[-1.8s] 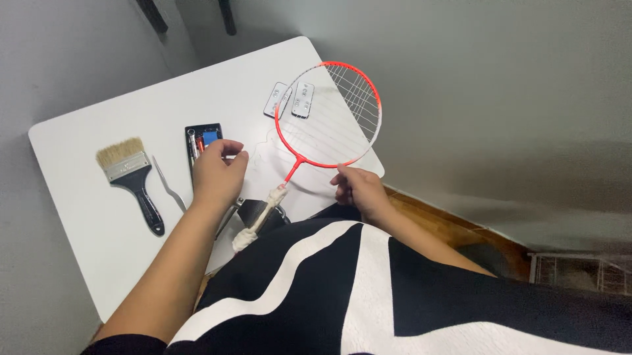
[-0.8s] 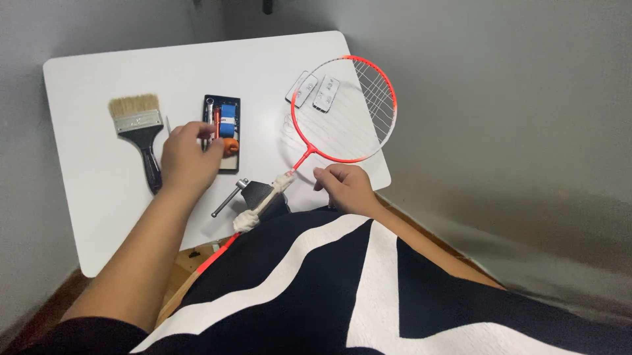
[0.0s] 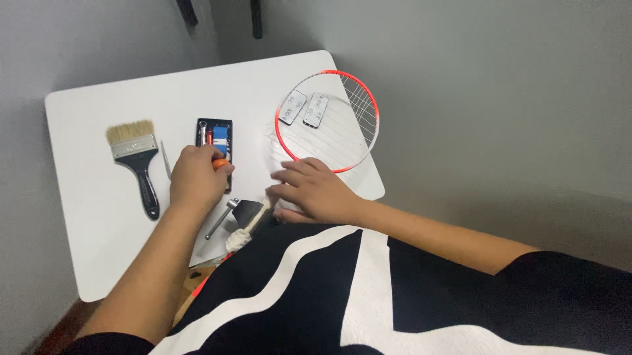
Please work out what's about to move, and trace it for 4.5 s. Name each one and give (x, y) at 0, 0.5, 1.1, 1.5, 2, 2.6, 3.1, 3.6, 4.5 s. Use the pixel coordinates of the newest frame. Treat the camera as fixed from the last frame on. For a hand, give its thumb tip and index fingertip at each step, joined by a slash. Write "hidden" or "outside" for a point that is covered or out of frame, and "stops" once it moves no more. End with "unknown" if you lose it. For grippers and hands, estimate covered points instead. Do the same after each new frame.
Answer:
orange and white badminton racket: (276, 192) (272, 200) (280, 209) (272, 214) (270, 209) (251, 207) stops
orange and black grip tape: (221, 165) (164, 156) (50, 187) (14, 208) (25, 203) (24, 218) (29, 219) (34, 221) (31, 212)
left hand: (231, 168)/(219, 159) (168, 153)/(157, 154) (63, 179)/(42, 189) (21, 203)/outside (9, 210)/(8, 216) (0, 226)/(6, 225) (0, 222)/outside (53, 220)/(17, 215) (49, 211)/(14, 203)
right hand: (281, 212)/(269, 187) (261, 224)/(273, 200) (264, 221)/(296, 213) (265, 220)/(303, 223) (156, 195)/(177, 176) (15, 203)/(59, 220) (1, 208)/(9, 214) (15, 183)/(20, 208) (20, 170)/(12, 203)

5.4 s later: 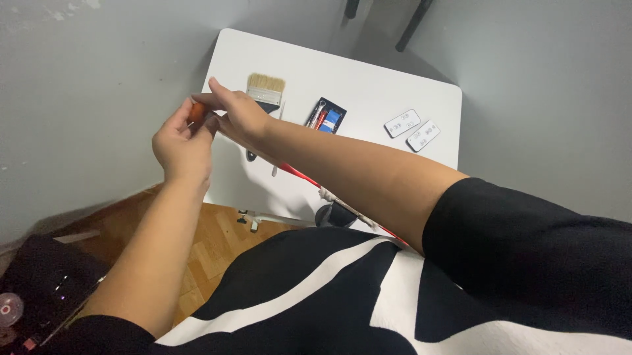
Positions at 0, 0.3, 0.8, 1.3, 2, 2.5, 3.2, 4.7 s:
orange and white badminton racket: (354, 211) (352, 212) (354, 215) (338, 210) (335, 209) (334, 208) (336, 204) (337, 213)
left hand: (212, 119)/(193, 97) (211, 120)/(194, 99) (216, 124)/(198, 105) (208, 122)/(195, 105) (207, 119)/(195, 110) (207, 119)/(195, 111) (213, 113)/(197, 113) (216, 117)/(209, 114)
right hand: (215, 80)/(192, 100) (217, 81)/(193, 101) (221, 88)/(198, 108) (213, 81)/(196, 103) (201, 96)/(200, 105) (207, 88)/(198, 106) (193, 98)/(204, 107) (203, 86)/(203, 106)

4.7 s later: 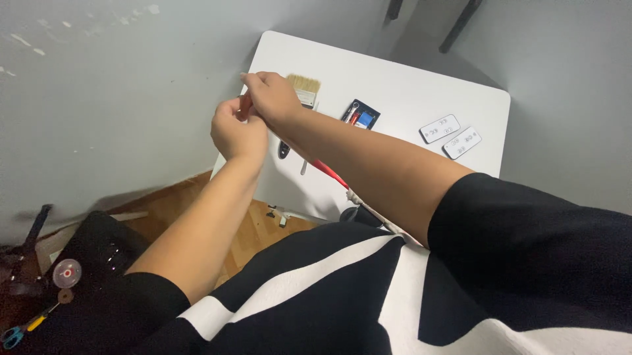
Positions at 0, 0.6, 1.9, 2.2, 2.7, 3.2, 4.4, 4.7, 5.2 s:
orange and black grip tape: (245, 106) (248, 103) (258, 97) stops
left hand: (255, 107)/(248, 104) (257, 106)/(248, 103) (268, 97)/(256, 94) (267, 108)/(256, 95) (265, 99)/(257, 94) (268, 99)/(260, 91) (264, 101)/(260, 100) (267, 105)/(262, 95) (269, 105)/(265, 98)
right hand: (244, 76)/(243, 96) (248, 71)/(248, 91) (263, 69)/(256, 93) (266, 72)/(262, 90) (271, 74)/(258, 92) (272, 69)/(250, 91) (269, 69)/(254, 85) (277, 69)/(257, 94) (262, 78)/(270, 94)

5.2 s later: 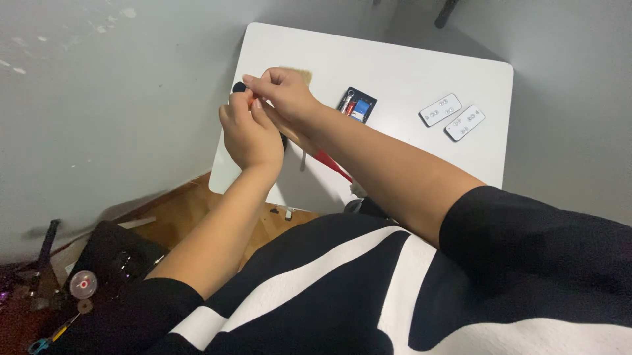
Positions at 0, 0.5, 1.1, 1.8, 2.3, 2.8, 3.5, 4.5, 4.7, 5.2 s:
orange and white badminton racket: (360, 192) (375, 195) (385, 197) (369, 193) (377, 199) (374, 196) (379, 196) (385, 202) (366, 189) (362, 182)
orange and black grip tape: (248, 99) (250, 101) (246, 101) (229, 95) (239, 100) (235, 101) (236, 98) (258, 96) stops
left hand: (258, 102)/(253, 95) (258, 107)/(253, 101) (257, 115)/(228, 102) (229, 98)/(251, 101) (233, 101)/(249, 106) (241, 110)/(259, 110) (241, 108)/(256, 109) (265, 111)/(282, 115) (266, 112)/(281, 115) (278, 120)/(273, 117)
right hand: (247, 75)/(258, 91) (251, 86)/(249, 100) (254, 91)/(256, 101) (243, 91)/(248, 101) (242, 90)/(244, 105) (250, 99)/(251, 109) (243, 98)/(244, 105) (275, 95)/(276, 108) (272, 100)/(270, 109) (280, 101)/(277, 107)

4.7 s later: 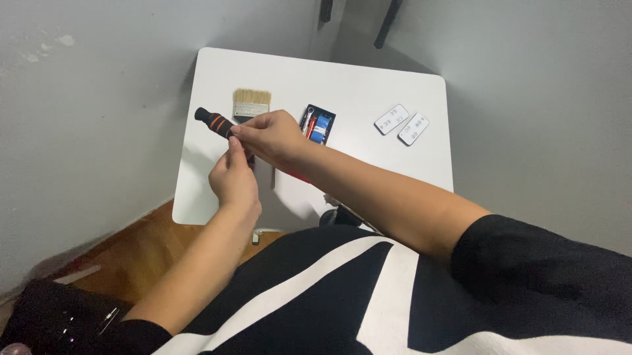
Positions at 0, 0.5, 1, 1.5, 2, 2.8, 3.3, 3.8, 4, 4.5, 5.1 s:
orange and white badminton racket: (338, 204) (332, 199) (351, 208) (322, 195) (304, 188) (321, 193) (340, 201) (337, 204) (337, 205) (320, 193) (333, 201)
left hand: (231, 140)/(247, 140) (244, 147)/(238, 144) (234, 143)/(223, 148) (233, 146)/(223, 154) (201, 121)/(212, 129) (224, 129)/(240, 133) (235, 141)/(250, 141) (236, 147)/(250, 149) (231, 141)/(248, 145) (242, 149)/(256, 153) (240, 150)/(258, 152)
right hand: (235, 128)/(235, 136) (244, 129)/(242, 134) (241, 133)/(242, 131) (239, 142)/(234, 125) (235, 136)/(230, 119) (239, 137)/(228, 118) (246, 145)/(244, 131) (247, 151)/(239, 136) (248, 151)/(238, 131) (253, 155)/(239, 137) (268, 157)/(244, 143)

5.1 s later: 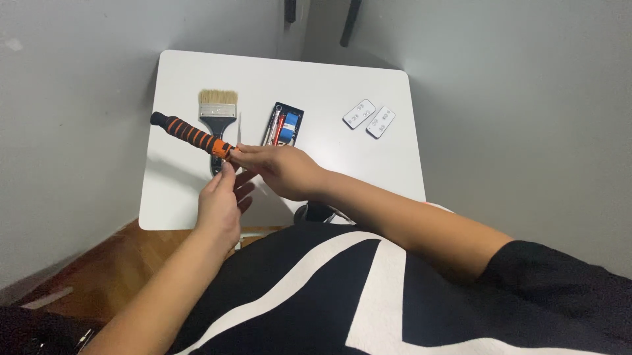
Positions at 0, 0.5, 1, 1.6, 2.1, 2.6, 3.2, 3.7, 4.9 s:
orange and white badminton racket: (326, 205) (325, 205) (324, 205) (334, 200) (341, 200) (340, 198) (322, 195) (329, 194) (331, 192)
orange and black grip tape: (194, 136) (196, 136) (197, 138) (211, 139) (208, 132) (214, 212) (220, 287) stops
left hand: (225, 164)/(244, 164) (226, 165)/(245, 165) (235, 167)/(249, 171) (244, 170)/(255, 172) (263, 154)/(257, 157) (258, 204)/(237, 211) (267, 237)/(251, 247) (287, 204)/(283, 198) (262, 150)/(251, 150)
right hand: (255, 167)/(229, 156) (268, 173)/(231, 156) (269, 181)/(230, 162) (301, 194)/(292, 174) (306, 201)/(292, 181) (306, 216)/(288, 194) (327, 193)/(331, 183) stops

